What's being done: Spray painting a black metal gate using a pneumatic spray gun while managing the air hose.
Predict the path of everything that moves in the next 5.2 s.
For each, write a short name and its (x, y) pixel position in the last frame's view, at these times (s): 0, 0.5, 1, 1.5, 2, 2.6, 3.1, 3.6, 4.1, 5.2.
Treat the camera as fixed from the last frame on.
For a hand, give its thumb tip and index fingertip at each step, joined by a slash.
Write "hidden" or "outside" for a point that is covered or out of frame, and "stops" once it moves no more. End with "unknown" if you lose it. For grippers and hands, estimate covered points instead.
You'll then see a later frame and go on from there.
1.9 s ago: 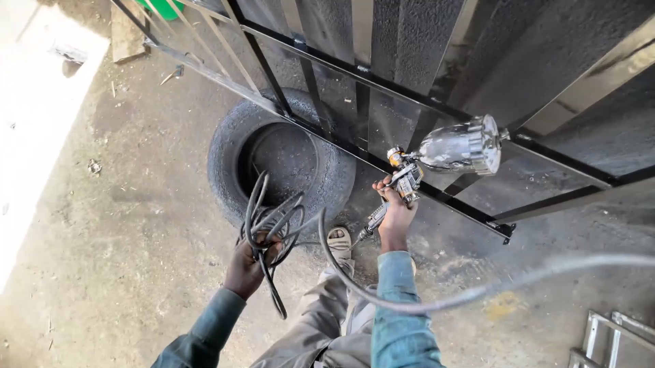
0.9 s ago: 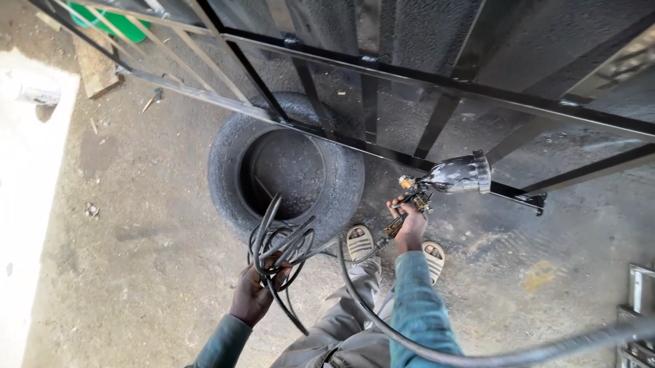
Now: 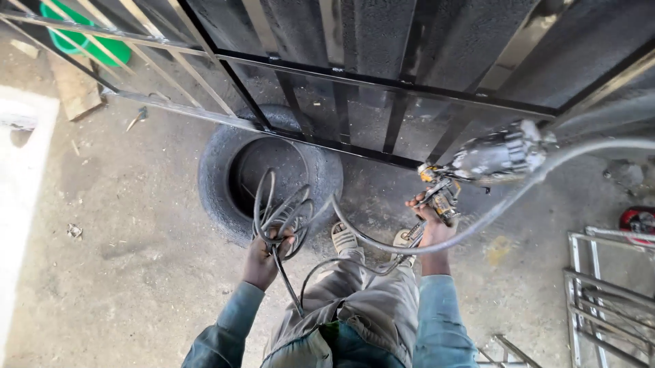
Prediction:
paint spray gun with metal cup: (455, 176) (424, 117) (501, 12) outside outside outside outside (597, 184) (650, 165) (576, 163)
coiled grey air hose: (281, 220) (270, 220) (274, 224) (312, 205) (334, 216) (394, 243) (481, 312) (504, 330) (590, 325) (505, 341)
left hand: (292, 236)/(293, 235) (282, 244)/(286, 241) (280, 239)/(279, 232) (326, 227)/(325, 222) (346, 242)/(346, 236) (407, 256)/(401, 250) (489, 320)/(482, 319) (517, 347)/(508, 343) (607, 333)/(593, 332) (523, 367)/(505, 354)
right hand: (421, 203)/(424, 198) (392, 154)/(393, 145) (439, 80)/(444, 58) (598, 209)/(606, 195) outside outside outside (578, 210)/(576, 207) (628, 200)/(620, 194) (555, 190)/(551, 175)

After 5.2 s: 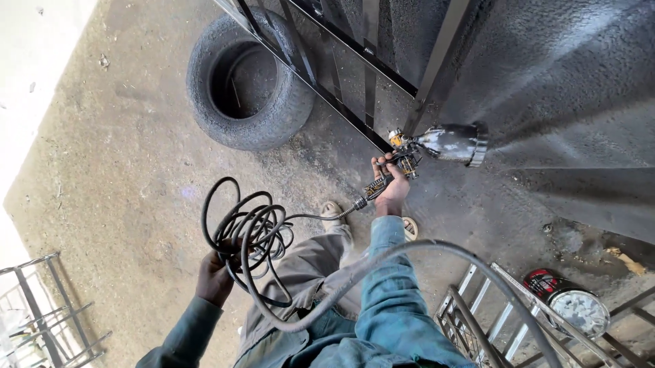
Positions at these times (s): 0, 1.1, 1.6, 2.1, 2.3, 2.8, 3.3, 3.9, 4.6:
paint spray gun with metal cup: (418, 151) (390, 158) (388, 161) (376, 159) (371, 158) (351, 139) (347, 133) (358, 149) (365, 160)
coiled grey air hose: (249, 235) (231, 139) (253, 133) (240, 124) (232, 123) (226, 115) (218, 115) (225, 121) (218, 122)
left hand: (243, 254)/(244, 243) (243, 146)/(241, 140) (263, 146)/(263, 141) (254, 138)/(252, 130) (246, 134)/(245, 128) (242, 128)/(241, 122) (233, 127)/(231, 122) (233, 135)/(231, 130) (230, 138)/(230, 135)
right hand: (388, 165)/(393, 152) (364, 161)/(374, 157) (363, 164)/(367, 160) (350, 168)/(353, 163) (346, 165)/(348, 160) (332, 145)/(335, 134) (324, 134)/(334, 126) (337, 147)/(342, 142) (338, 171)/(346, 161)

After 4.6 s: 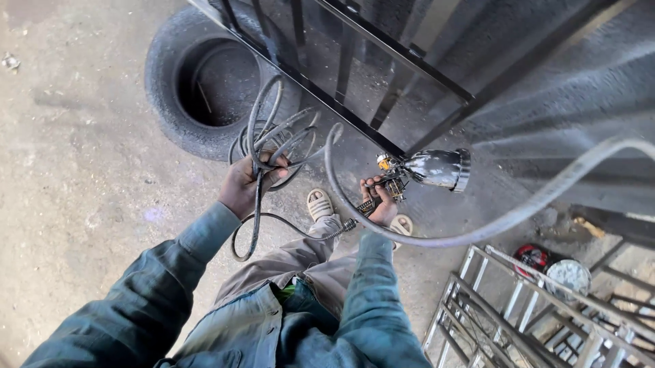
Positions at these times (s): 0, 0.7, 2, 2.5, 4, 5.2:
paint spray gun with metal cup: (404, 174) (465, 215) hidden hidden hidden hidden
coiled grey air hose: (271, 151) (324, 180) (149, 61) outside outside outside
left hand: (288, 169)/(286, 165) (337, 197)/(335, 194) (190, 98)/(183, 91) outside outside outside
right hand: (375, 188)/(381, 176) (433, 211)/(440, 207) outside unknown

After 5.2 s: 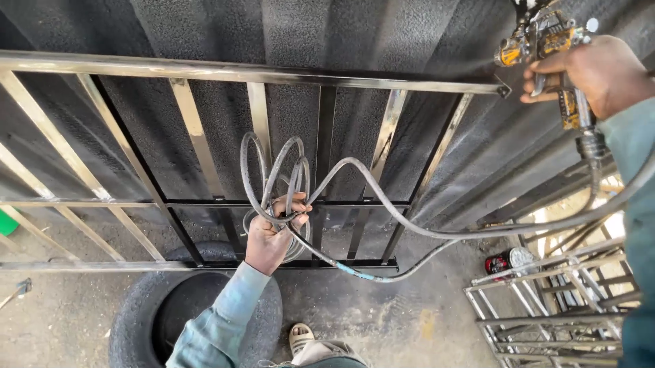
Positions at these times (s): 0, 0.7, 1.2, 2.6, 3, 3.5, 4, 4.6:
paint spray gun with metal cup: (545, 41) (549, 52) (539, 64) (259, 48) (358, 56) (242, 78) (280, 94) (147, 98)
coiled grey air hose: (281, 199) (273, 203) (251, 206) (41, 293) (23, 312) (37, 308) outside outside
left hand: (303, 216)/(305, 212) (297, 223)/(299, 219) (278, 224)/(281, 219) (86, 309)/(85, 302) (75, 318)/(70, 311) (78, 321)/(73, 319) outside outside
right hand: (529, 60)/(532, 70) (530, 76)/(527, 83) (523, 84)/(524, 91) (259, 78)/(261, 81) (366, 74)/(351, 85) (241, 112)/(242, 110) (258, 130)/(279, 122) (140, 145)/(144, 138)

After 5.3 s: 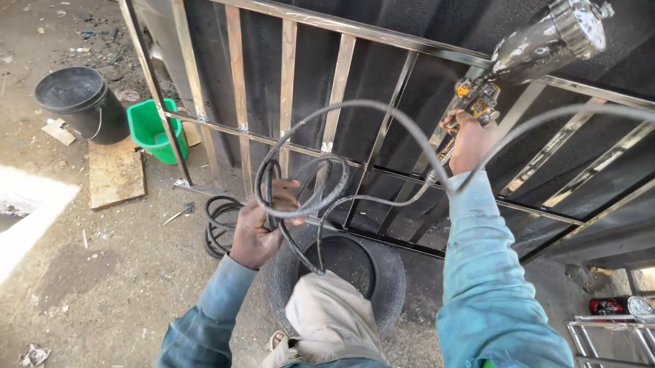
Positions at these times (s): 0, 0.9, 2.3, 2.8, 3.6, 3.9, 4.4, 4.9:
paint spray gun with metal cup: (491, 82) (485, 69) (363, 47) (377, 54) (371, 66) (419, 70) (448, 8) outside
coiled grey air hose: (297, 189) (325, 111) (262, 71) (252, 70) (254, 80) (250, 81) (256, 69) (273, 59)
left hand: (302, 220)/(303, 217) (326, 124)/(324, 124) (253, 88)/(266, 87) (246, 80)/(257, 86) (248, 85)/(254, 96) (244, 93)/(248, 99) (226, 81)/(259, 96) (240, 75)/(276, 90)
right hand: (459, 110)/(460, 108) (444, 97)/(441, 93) (331, 67)/(335, 66) (348, 81)/(350, 76) (339, 89)/(341, 84) (388, 93)/(392, 86) (428, 35)/(429, 34) outside

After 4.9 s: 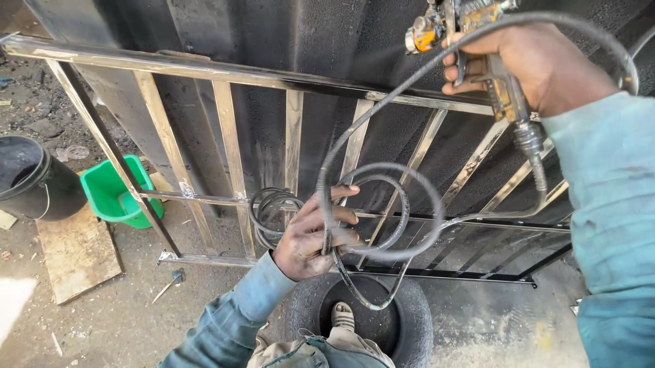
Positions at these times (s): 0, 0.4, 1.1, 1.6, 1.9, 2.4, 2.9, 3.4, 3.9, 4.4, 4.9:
paint spray gun with metal cup: (473, 26) (538, 38) outside outside outside (518, 37) (343, 22) (224, 2) outside outside outside
coiled grey air hose: (353, 213) (356, 204) (397, 199) (407, 201) (390, 193) (231, 198) (26, 224) outside outside outside outside
left hand: (328, 261)/(356, 243) (350, 224)/(362, 225) (394, 218)/(401, 226) (395, 218)/(406, 229) (383, 212)/(395, 220) (240, 223)/(248, 221) (32, 263)/(69, 240) outside outside outside outside
right hand: (457, 44)/(447, 54) (521, 54)/(516, 63) (637, 94)/(625, 103) outside outside (502, 56)/(497, 62) (339, 46)/(333, 50) (223, 26)/(228, 29) outside outside outside/(42, 1)

